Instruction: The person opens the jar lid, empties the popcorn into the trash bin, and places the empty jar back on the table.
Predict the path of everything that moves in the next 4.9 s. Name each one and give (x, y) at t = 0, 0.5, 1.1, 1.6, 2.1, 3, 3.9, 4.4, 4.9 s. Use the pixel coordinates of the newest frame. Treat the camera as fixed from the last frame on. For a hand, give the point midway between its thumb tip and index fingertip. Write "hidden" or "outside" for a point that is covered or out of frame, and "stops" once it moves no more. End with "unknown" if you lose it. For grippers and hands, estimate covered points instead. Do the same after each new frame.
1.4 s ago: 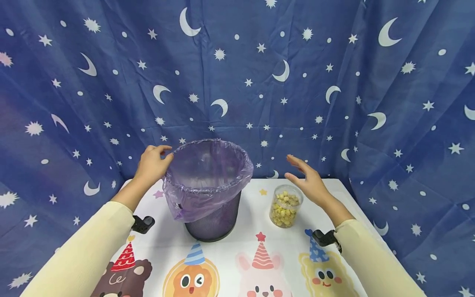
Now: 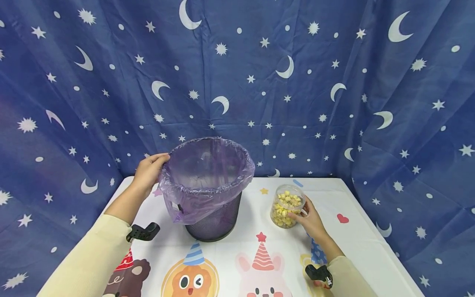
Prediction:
clear plastic popcorn jar: (286, 208) (286, 209) (282, 217) (280, 225) (274, 225) (272, 230) stops
clear round jar lid: (289, 196) (290, 197) (285, 206) (283, 214) (277, 214) (274, 220) stops
left hand: (168, 155) (169, 155) (169, 155) (170, 155) (169, 154) (158, 185) (257, 220) (271, 221) (271, 222)
right hand: (294, 202) (291, 205) (285, 215) (283, 224) (277, 223) (276, 228) stops

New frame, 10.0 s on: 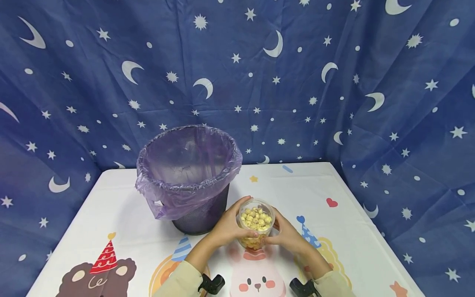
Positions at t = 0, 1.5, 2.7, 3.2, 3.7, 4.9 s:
right hand: (260, 222) (261, 223) (261, 223) (260, 225) (267, 216) (263, 211)

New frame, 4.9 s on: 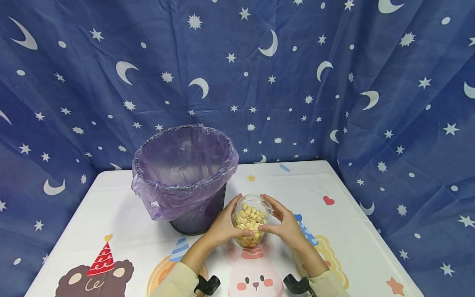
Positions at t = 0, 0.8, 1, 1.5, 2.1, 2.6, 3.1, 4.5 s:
clear round jar lid: (254, 210) (270, 195) (277, 190) (285, 194) stops
right hand: (260, 210) (275, 194) (281, 188) (289, 192) (292, 197) (291, 199) (291, 198) (255, 215)

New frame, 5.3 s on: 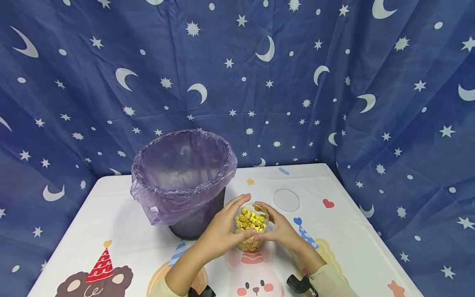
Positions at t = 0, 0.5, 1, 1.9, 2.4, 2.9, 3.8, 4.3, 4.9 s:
clear plastic popcorn jar: (250, 227) (251, 228) (250, 227) (249, 227) (249, 228) (251, 213) (259, 154) (252, 144) (248, 139)
left hand: (252, 212) (155, 125) (146, 145) (146, 144) (143, 150) stops
right hand: (254, 219) (254, 219) (254, 219) (254, 219) (252, 221) (255, 205) (258, 147) (244, 136) (235, 136)

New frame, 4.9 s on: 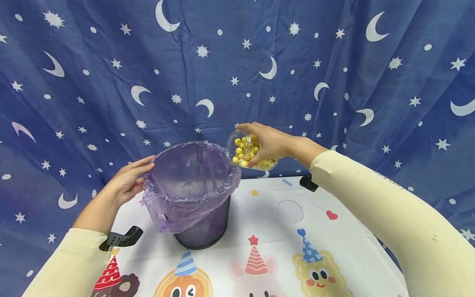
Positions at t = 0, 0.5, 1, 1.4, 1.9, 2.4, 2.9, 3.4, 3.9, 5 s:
clear plastic popcorn jar: (252, 149) (249, 147) (246, 147) (245, 146) (243, 145) stops
right hand: (240, 146) (235, 146) (232, 146) (229, 147) (227, 147) stops

